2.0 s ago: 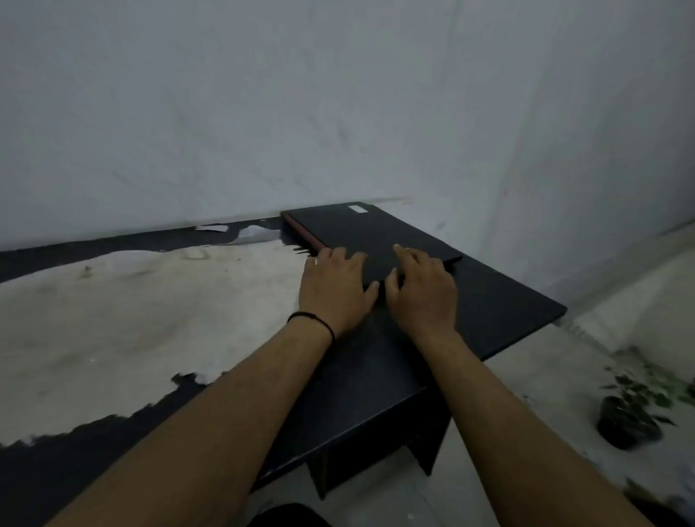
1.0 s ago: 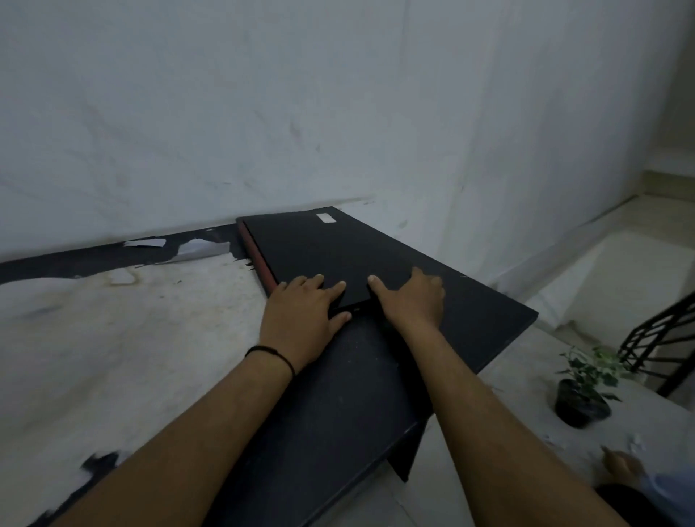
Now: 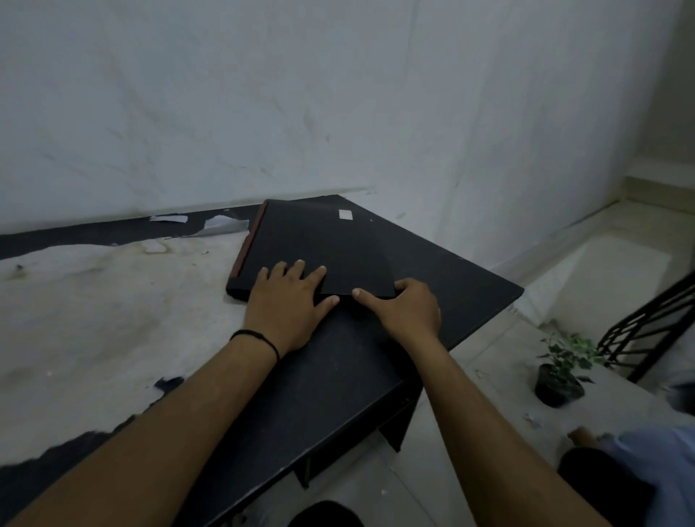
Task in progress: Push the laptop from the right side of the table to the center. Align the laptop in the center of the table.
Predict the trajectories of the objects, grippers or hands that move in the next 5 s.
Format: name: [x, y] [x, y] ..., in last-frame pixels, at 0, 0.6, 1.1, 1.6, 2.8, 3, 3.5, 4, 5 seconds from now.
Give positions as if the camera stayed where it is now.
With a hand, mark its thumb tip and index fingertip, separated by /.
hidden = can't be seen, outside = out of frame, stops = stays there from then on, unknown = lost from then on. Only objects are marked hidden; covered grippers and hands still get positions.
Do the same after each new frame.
black laptop with red trim: [315, 243] [309, 250] [278, 256] [276, 253] [261, 269] [269, 276] [281, 292] stops
left hand: [337, 294]/[321, 261] [392, 299]/[361, 260] [342, 318]/[329, 272] [356, 284]/[337, 274] [366, 270]/[354, 255] [366, 281]/[357, 270] [367, 314]/[338, 277] [353, 296]/[354, 266] [307, 316]/[310, 269]
right hand: [353, 287]/[379, 295] [380, 263]/[378, 267] [342, 283]/[349, 295] [356, 252]/[369, 253] [362, 232]/[380, 231] [374, 244]/[396, 243] [417, 257]/[426, 260] [432, 281]/[422, 264] [379, 305]/[360, 264]

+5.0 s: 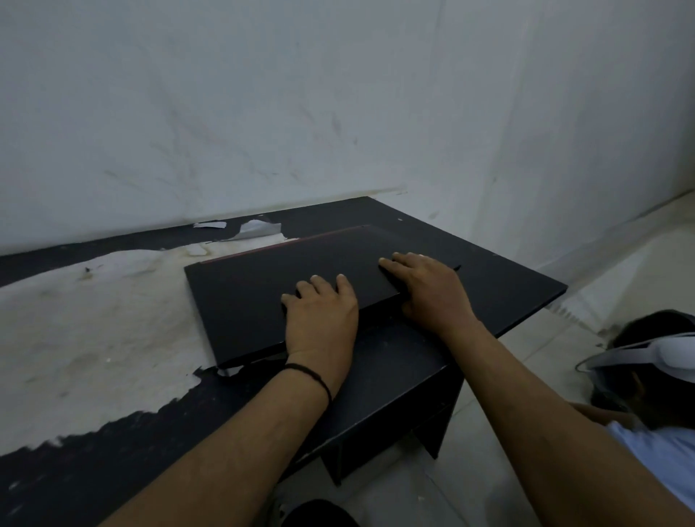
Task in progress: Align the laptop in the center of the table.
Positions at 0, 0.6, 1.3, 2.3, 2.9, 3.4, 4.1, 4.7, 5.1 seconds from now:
black laptop with red trim: [311, 285] [299, 271] outside outside outside outside outside outside outside
left hand: [333, 312]/[335, 267] [261, 304]/[285, 259] outside [7, 478]/outside outside outside outside outside outside
right hand: [407, 303]/[386, 261] [384, 298]/[360, 265] [158, 361]/[117, 330] [24, 480]/[102, 364] [59, 407]/[139, 345] [125, 389]/[203, 329] [179, 367]/[200, 356] [196, 438]/[230, 395] [197, 440]/[237, 393]

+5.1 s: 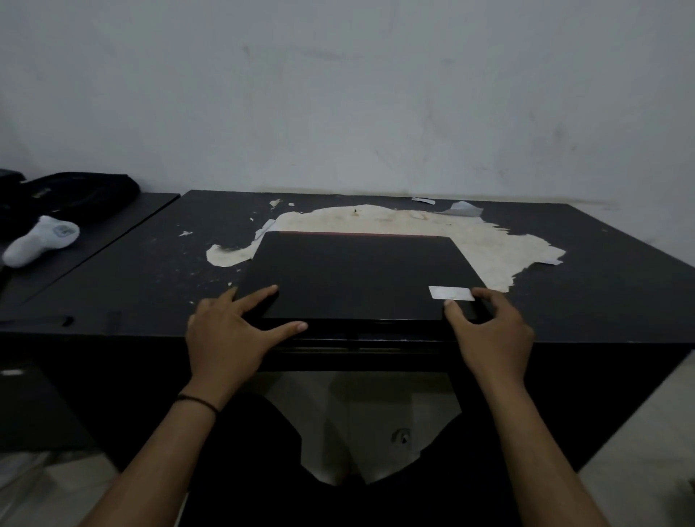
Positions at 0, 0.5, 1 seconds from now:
left hand: [305, 324]/[274, 286] [307, 322]/[274, 291] [340, 307]/[324, 290]
right hand: [453, 301]/[472, 290] [448, 306]/[469, 300] [384, 317]/[390, 299]

